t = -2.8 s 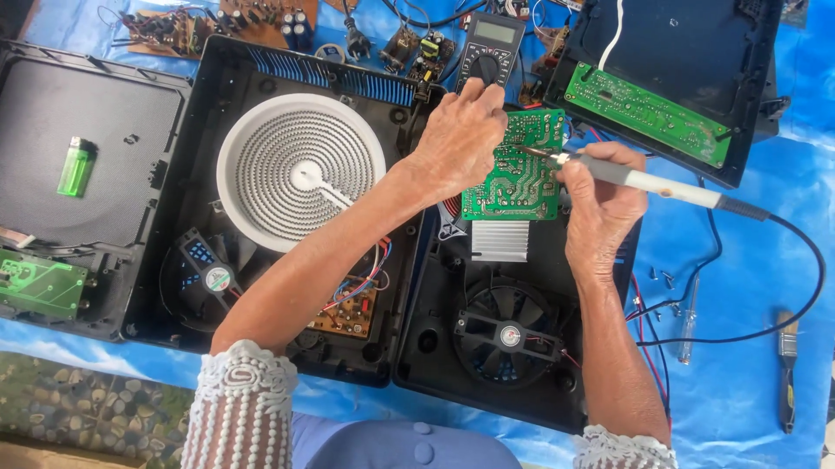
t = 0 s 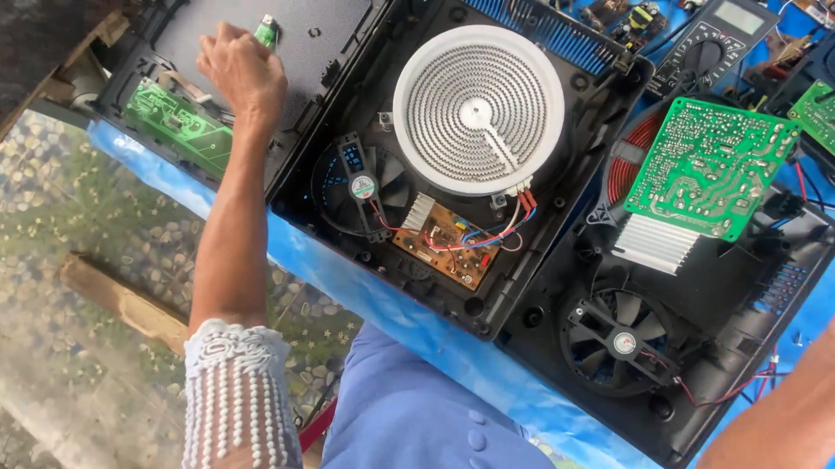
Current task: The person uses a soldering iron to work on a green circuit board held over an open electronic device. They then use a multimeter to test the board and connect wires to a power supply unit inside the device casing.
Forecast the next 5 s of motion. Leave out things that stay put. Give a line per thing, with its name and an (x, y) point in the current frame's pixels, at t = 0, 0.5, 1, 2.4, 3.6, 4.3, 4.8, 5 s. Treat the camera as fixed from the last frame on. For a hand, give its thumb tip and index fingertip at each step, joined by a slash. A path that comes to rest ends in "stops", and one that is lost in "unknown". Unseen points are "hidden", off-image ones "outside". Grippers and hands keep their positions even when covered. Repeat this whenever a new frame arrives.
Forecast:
green and tan circuit board with heatsink: (705, 172) (705, 172) (705, 172) (705, 172) (705, 172) (711, 171) (758, 214) outside
left hand: (256, 64)/(264, 66) (231, 81)/(231, 64) unknown

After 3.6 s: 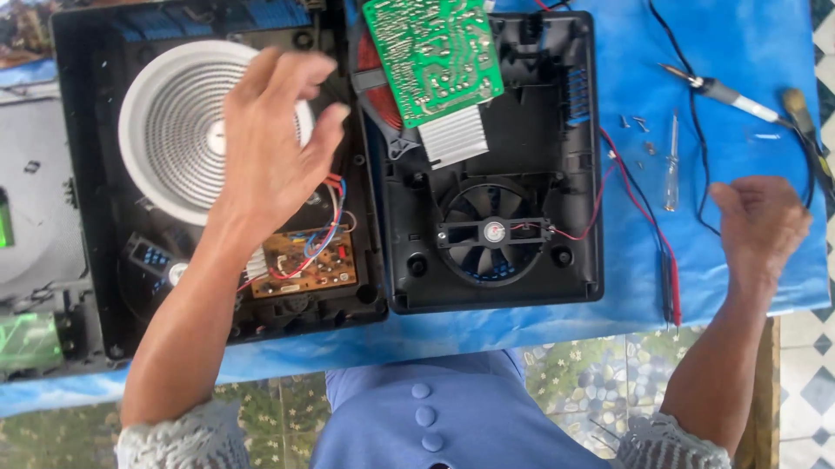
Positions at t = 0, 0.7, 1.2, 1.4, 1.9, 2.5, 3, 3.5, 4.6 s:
green and tan circuit board with heatsink: (436, 60) (444, 55) (486, 73) (539, 60) (585, 101) (570, 114) (560, 96) (515, 96) (512, 110)
copper induction coil in black frame: (376, 81) (376, 81) (376, 81) (376, 81) (376, 81) (447, 67) (463, 21) outside outside
left hand: (342, 104)/(331, 76) (395, 51)/(372, 6) (435, 50)/(442, 46) (522, 66)/(503, 71) (559, 165)/(583, 117) (401, 16)/(382, 36) unknown
right hand: (714, 183)/(729, 187) (491, 49)/(495, 13) (522, 68)/(533, 38) (565, 69)/(555, 50) (612, 89)/(593, 56) (617, 92)/(596, 60) (626, 79)/(594, 71) (564, 100)/(558, 61) (556, 116)/(545, 80)

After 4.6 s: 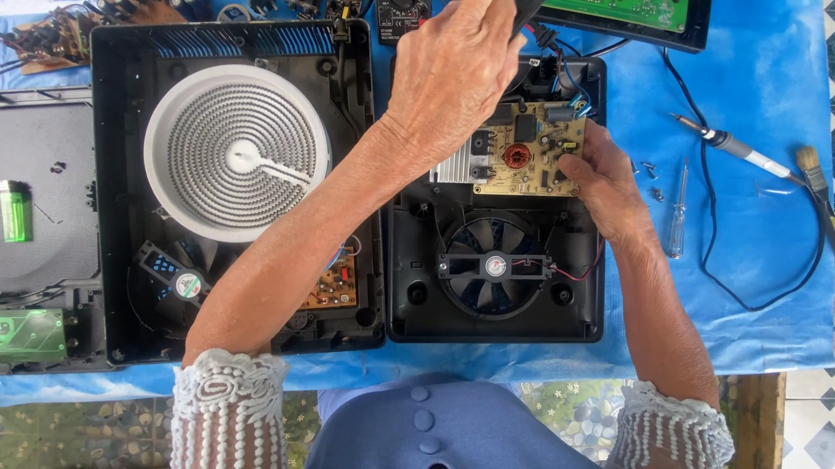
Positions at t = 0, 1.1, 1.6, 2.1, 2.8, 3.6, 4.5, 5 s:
green and tan circuit board with heatsink: (519, 149) (524, 145) (533, 127) (522, 139) (525, 151) (520, 153) (514, 156) (513, 158)
copper induction coil in black frame: (524, 13) hidden hidden hidden hidden (499, 17) (502, 7) (486, 14)
left hand: (522, 33)/(504, 7) (506, 9)/(500, 6) unknown
right hand: (561, 159)/(553, 123) (568, 147)/(566, 115) (584, 132)/(581, 93) (568, 145)/(569, 104) (571, 154)/(589, 124) (506, 191)/(501, 104) (508, 170)/(492, 112) (508, 174)/(486, 120)

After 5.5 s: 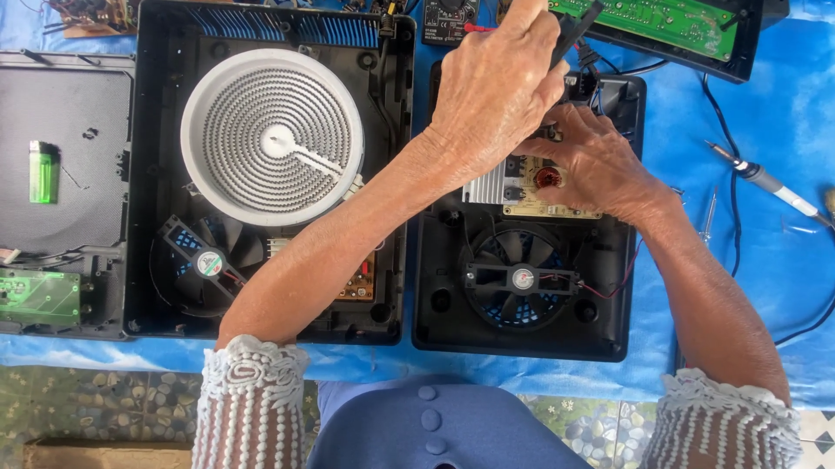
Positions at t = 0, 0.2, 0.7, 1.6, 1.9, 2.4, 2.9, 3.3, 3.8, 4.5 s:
green and tan circuit board with heatsink: (548, 175) (551, 176) (545, 177) (577, 170) (586, 169) (589, 170) (589, 170) (547, 172) (584, 166) (546, 181)
copper induction coil in black frame: (569, 42) (557, 42) (560, 52) (577, 59) (573, 65) (579, 73) (575, 67) (532, 59) (557, 50) (537, 46)
left hand: (562, 58)/(547, 29) (552, 57)/(531, 40) (553, 68)/(536, 46) (566, 83)/(544, 72) (558, 89)/(539, 81) (572, 98)/(549, 85) (573, 94)/(550, 79) (542, 74)/(508, 66) (516, 89)/(530, 70) (499, 84)/(513, 62)
right hand: (541, 187)/(512, 147) (542, 190)/(519, 152) (503, 224)/(506, 148) (483, 196)/(502, 140) (487, 201)/(500, 141) (493, 202)/(499, 131) (498, 205)/(502, 126) (494, 211)/(499, 130) (494, 202)/(505, 142) (546, 229)/(570, 141)

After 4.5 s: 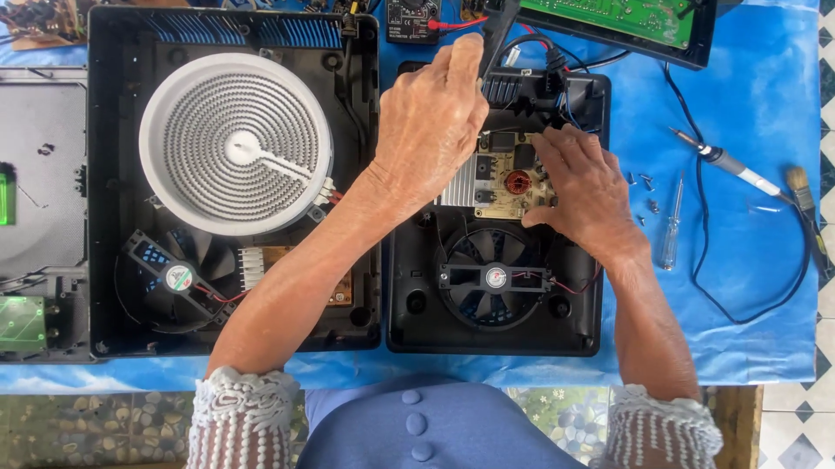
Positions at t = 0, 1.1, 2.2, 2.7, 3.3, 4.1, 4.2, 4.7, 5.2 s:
copper induction coil in black frame: (493, 46) (495, 50) (502, 52) (496, 79) (457, 77) (455, 81) (455, 81) (495, 76) (512, 104)
left hand: (460, 84)/(471, 62) (448, 97)/(475, 67) (459, 69)/(478, 53) (452, 76)/(466, 52) (421, 86)/(404, 19) (430, 191)/(426, 180) (442, 188)/(431, 179) (461, 83)/(463, 74) (465, 124)/(473, 114)
right hand: (520, 225)/(537, 137) (500, 199)/(521, 105) (497, 199)/(515, 124) (495, 202)/(514, 125) (497, 202)/(514, 126) (492, 208)/(515, 123) (494, 204)/(518, 125) (496, 204)/(529, 144) (489, 204)/(522, 141)

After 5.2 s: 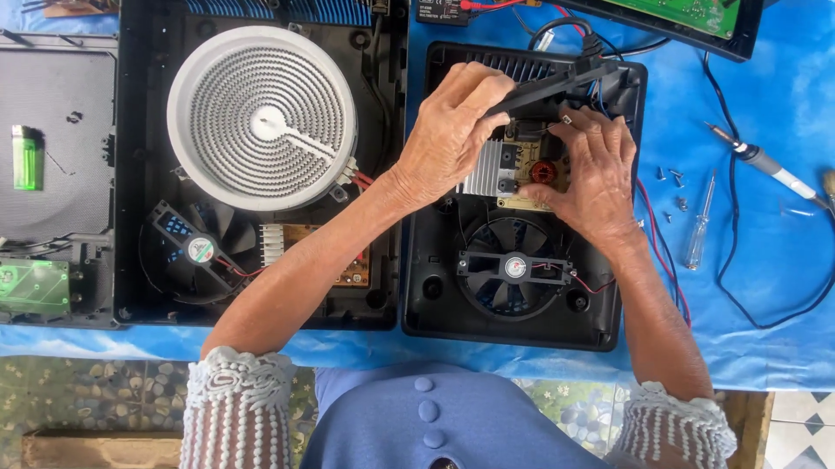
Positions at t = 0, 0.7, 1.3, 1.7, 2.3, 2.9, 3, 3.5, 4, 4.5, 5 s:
green and tan circuit board with heatsink: (538, 168) (562, 157) (563, 154) (566, 153) (563, 154) (552, 151) (553, 153) (542, 159) stops
copper induction coil in black frame: (548, 89) (563, 95) (567, 97) (562, 95) (557, 91) (541, 96) (537, 95) (501, 73) (500, 74) stops
left hand: (500, 106)/(511, 95) (497, 106)/(533, 98) (506, 109)/(533, 103) (493, 115)/(530, 103) (506, 111)/(517, 95) (505, 127)/(511, 94) (502, 125)/(505, 85) (471, 114)/(465, 80) (458, 122)/(455, 94) (465, 129)/(455, 106) (463, 128)/(457, 104)
right hand: (516, 192)/(555, 129) (478, 194)/(488, 143) (478, 187)/(492, 140) (480, 190)/(491, 143) (489, 191)/(487, 156) (479, 196)/(485, 152) (480, 194)/(479, 150) (484, 193)/(481, 150) (483, 194)/(481, 148) (490, 193)/(480, 152) (505, 198)/(490, 154)

